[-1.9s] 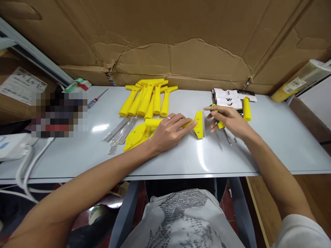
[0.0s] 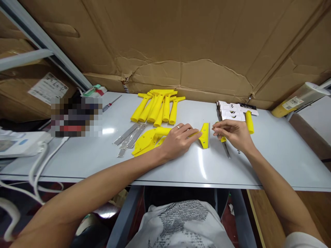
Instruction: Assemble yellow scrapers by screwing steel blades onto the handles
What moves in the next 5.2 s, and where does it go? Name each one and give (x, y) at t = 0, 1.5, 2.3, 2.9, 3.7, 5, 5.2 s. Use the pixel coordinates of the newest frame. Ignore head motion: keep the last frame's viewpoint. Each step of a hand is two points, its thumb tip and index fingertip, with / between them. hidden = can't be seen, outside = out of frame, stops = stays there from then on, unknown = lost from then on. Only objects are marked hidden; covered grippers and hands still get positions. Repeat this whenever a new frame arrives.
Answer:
yellow scraper with steel blade: (190, 134) (192, 135) (194, 137) (193, 135) (192, 135) (192, 141) (191, 122)
left hand: (194, 134)/(201, 134) (198, 135)/(201, 135) (201, 144)/(204, 141) (200, 140)/(203, 137) (199, 137)/(202, 136) (199, 144)/(201, 142) (192, 127)/(198, 124)
right hand: (213, 130)/(214, 128) (207, 130)/(208, 130) (207, 137)/(210, 129) (206, 136)/(208, 130) (210, 130)/(206, 132) (212, 134)/(209, 137) (219, 126)/(217, 124)

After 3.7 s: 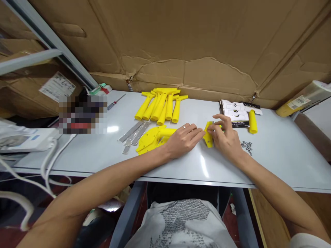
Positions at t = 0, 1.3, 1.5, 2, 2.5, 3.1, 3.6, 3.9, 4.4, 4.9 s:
yellow scraper with steel blade: (194, 134) (195, 140) (194, 121) (191, 126) (195, 130) (196, 132) (193, 130) (194, 132) (194, 130) (190, 136)
left hand: (202, 135)/(205, 135) (201, 143)/(203, 141) (195, 125)/(201, 123) (201, 128)/(193, 132) (209, 132)/(197, 138) (207, 135)/(196, 140) (205, 133)/(192, 137) (205, 134)/(197, 136) (210, 136)/(195, 135) (210, 135)/(199, 137)
right hand: (213, 129)/(209, 131) (215, 133)/(212, 136) (222, 125)/(220, 123) (213, 133)/(208, 126) (210, 134)/(209, 130) (209, 138)/(209, 133) (211, 138)/(210, 129) (208, 141)/(207, 128) (208, 140)/(211, 127) (231, 128)/(234, 130)

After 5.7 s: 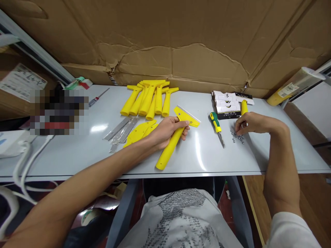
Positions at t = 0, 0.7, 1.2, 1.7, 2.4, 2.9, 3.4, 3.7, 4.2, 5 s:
yellow scraper with steel blade: (177, 133) (173, 128) (180, 137) (180, 139) (182, 137) (183, 135) (185, 134) (188, 130) (180, 133) (179, 133)
green and yellow screwdriver: (217, 127) (217, 127) (217, 127) (217, 127) (217, 127) (217, 127) (217, 127) (217, 127) (216, 126) (213, 112)
left hand: (190, 123)/(188, 128) (191, 117)/(186, 122) (196, 130)/(195, 133) (200, 129)/(194, 134) (200, 133)/(196, 137) (201, 133)/(198, 135) (199, 136)/(195, 141) (201, 132)/(194, 131) (190, 132)/(189, 130) (189, 133)/(191, 133)
right hand: (237, 134)/(237, 134) (208, 127)/(207, 125) (198, 130)/(195, 126) (196, 133)/(196, 125) (196, 139)/(197, 128) (199, 139)/(198, 130) (199, 143)/(200, 132) (202, 135)/(200, 128) (211, 124)/(209, 111) (213, 112)/(225, 92)

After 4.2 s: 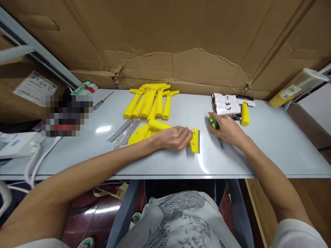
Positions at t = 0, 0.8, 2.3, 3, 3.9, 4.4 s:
green and yellow screwdriver: (216, 128) (211, 114) (214, 105) (207, 110) (210, 114) (216, 114)
right hand: (211, 126)/(209, 113) (211, 114)/(223, 94) (216, 108)/(225, 80) (212, 114)/(217, 90) (197, 120)/(224, 100) (203, 117)/(234, 103)

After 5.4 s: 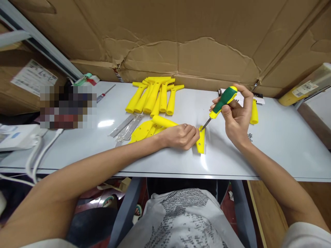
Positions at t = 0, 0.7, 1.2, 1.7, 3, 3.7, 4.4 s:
right hand: (223, 110)/(234, 88) (222, 111)/(232, 89) (212, 118)/(234, 94) (207, 118)/(238, 97) (221, 110)/(232, 87) (221, 113)/(226, 88) (207, 117)/(229, 93)

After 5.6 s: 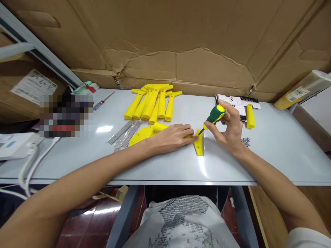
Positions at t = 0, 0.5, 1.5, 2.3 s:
green and yellow screwdriver: (212, 119) (217, 112) (211, 116) (216, 117)
left hand: (191, 140)/(197, 138) (190, 140)/(196, 139) (195, 141)/(189, 136) (195, 142)/(187, 138)
right hand: (207, 124)/(220, 102) (219, 115)/(229, 89) (212, 123)/(216, 100) (200, 126)/(223, 103)

